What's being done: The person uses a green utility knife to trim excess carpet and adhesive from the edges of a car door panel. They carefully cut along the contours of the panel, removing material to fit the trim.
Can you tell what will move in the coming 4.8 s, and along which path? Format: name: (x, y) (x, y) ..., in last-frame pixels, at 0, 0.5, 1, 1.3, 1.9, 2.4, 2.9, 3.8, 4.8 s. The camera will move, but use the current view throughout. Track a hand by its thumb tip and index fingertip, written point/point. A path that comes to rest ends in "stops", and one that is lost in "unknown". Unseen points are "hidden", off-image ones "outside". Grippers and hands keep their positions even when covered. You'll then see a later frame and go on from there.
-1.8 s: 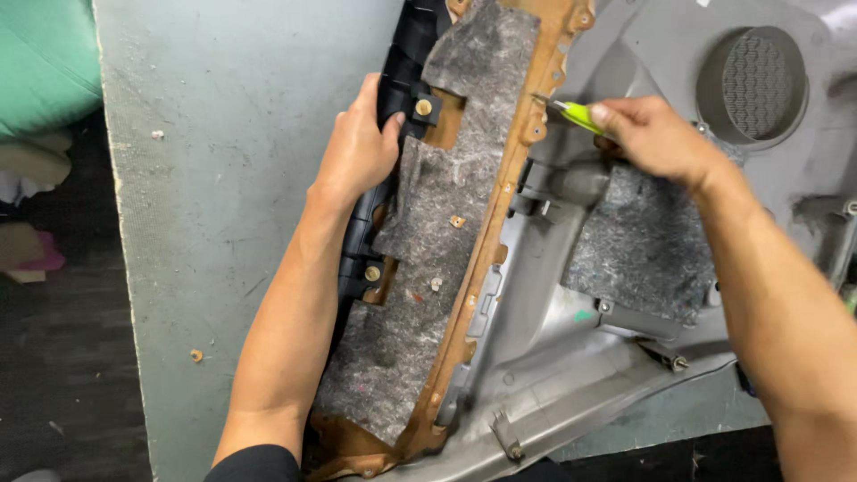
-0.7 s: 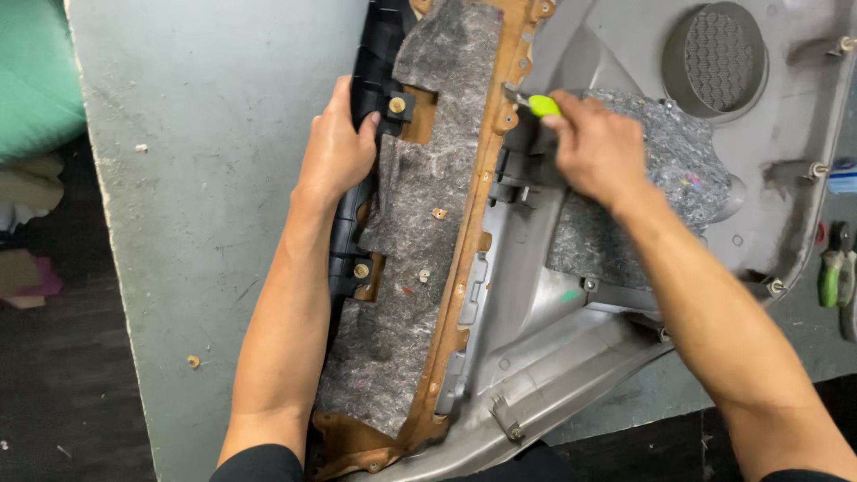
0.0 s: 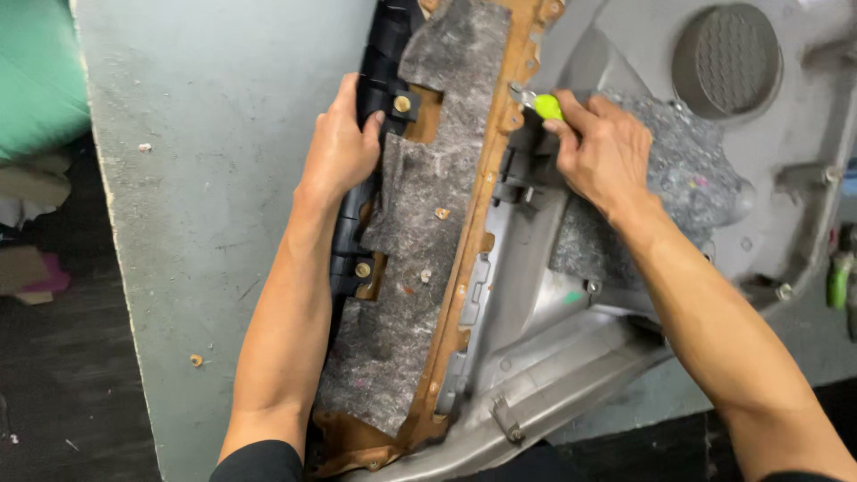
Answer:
green utility knife: (550, 108) (538, 104) (586, 81) (553, 59) (612, 68) (567, 91) (552, 102) (557, 88) (574, 87)
right hand: (551, 127)/(553, 98) (537, 121)/(543, 95) (600, 63)/(583, 88) (518, 83)/(537, 73) (599, 80)/(619, 40) (559, 102)/(563, 66) (543, 107)/(559, 75) (547, 93)/(561, 65) (563, 95)/(570, 74)

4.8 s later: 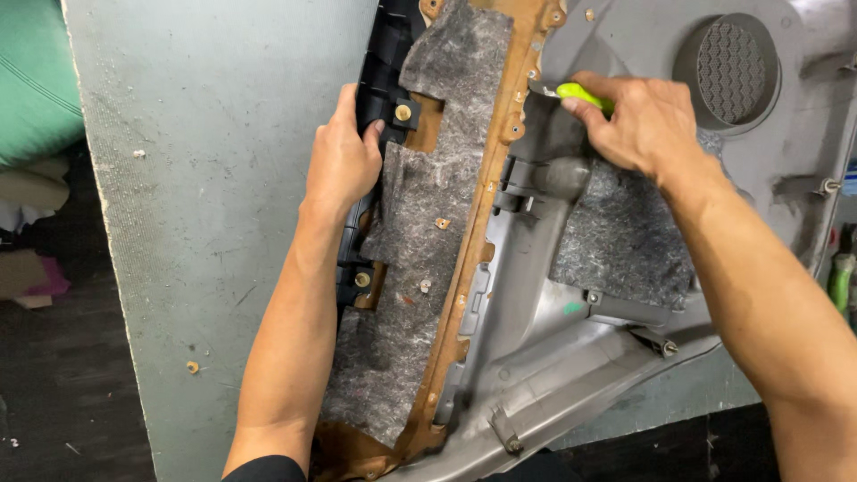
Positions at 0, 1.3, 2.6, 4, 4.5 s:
green utility knife: (580, 95) (561, 109) (549, 118) (558, 92) (563, 81)
left hand: (376, 122)/(363, 84) (373, 127)/(362, 94) stops
right hand: (569, 104)/(576, 81) (556, 116)/(566, 96) (545, 111)/(570, 94) (547, 95)/(557, 71) (549, 89)/(562, 66)

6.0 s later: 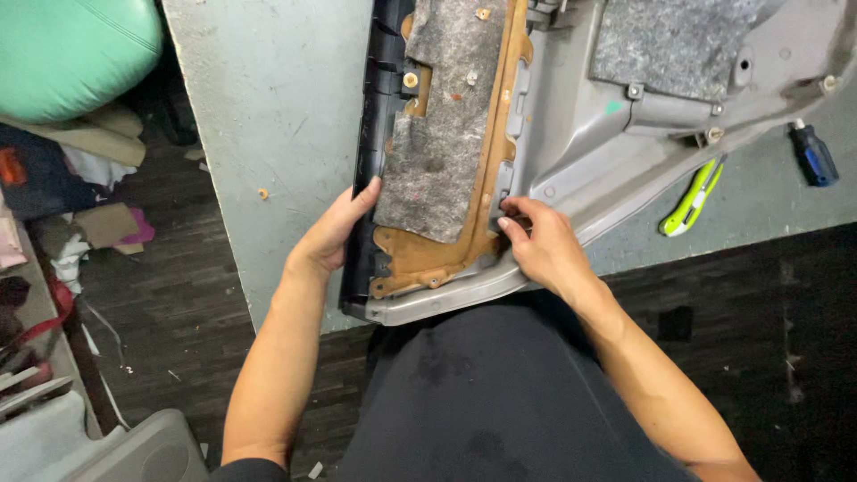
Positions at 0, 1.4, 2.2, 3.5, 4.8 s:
tan and black door trim with felt pad: (453, 54) (445, 69) (451, 63) (443, 66) (448, 60)
gray plastic car door panel: (643, 67) (643, 67) (643, 67) (639, 83) (628, 79)
left hand: (373, 176)/(401, 183) (367, 229)/(404, 225) (373, 237)/(408, 230) (362, 219)/(395, 237) (346, 226)/(390, 236)
right hand: (512, 216)/(511, 197) (497, 268)/(504, 247) (496, 236)/(504, 233) (509, 181)/(530, 155) (476, 233)/(490, 205)

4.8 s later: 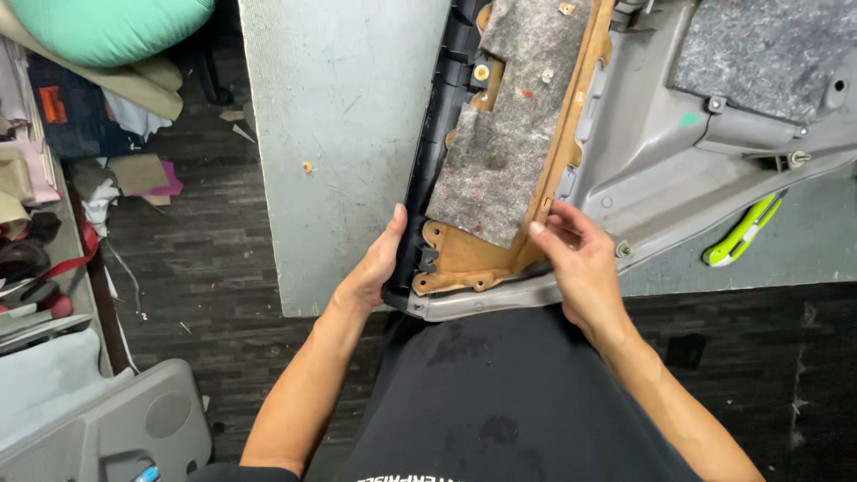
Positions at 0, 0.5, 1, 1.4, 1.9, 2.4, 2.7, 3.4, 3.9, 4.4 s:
tan and black door trim with felt pad: (529, 47) (528, 34) (523, 49) (520, 49) (521, 44) (520, 33) (524, 23) (528, 16) (545, 6) (546, 8)
gray plastic car door panel: (710, 87) (712, 82) (702, 97) (701, 95) (704, 95) (701, 95) (700, 109) stops
left hand: (399, 206)/(438, 222) (395, 131)/(438, 152) (420, 134)/(460, 163) (414, 138)/(455, 161) (412, 144)/(451, 157) (406, 140)/(447, 157) (421, 127)/(417, 107) (522, 196)/(529, 185) (518, 194)/(522, 185) (510, 204)/(534, 191)
right hand: (534, 228)/(548, 202) (533, 230)/(539, 206) (530, 222)/(525, 228) (525, 229)/(527, 230) (519, 220)/(530, 225) (532, 211)/(526, 215) (522, 227)/(527, 216) (518, 236)/(523, 225) (519, 235)/(524, 213) (534, 226)/(526, 221)

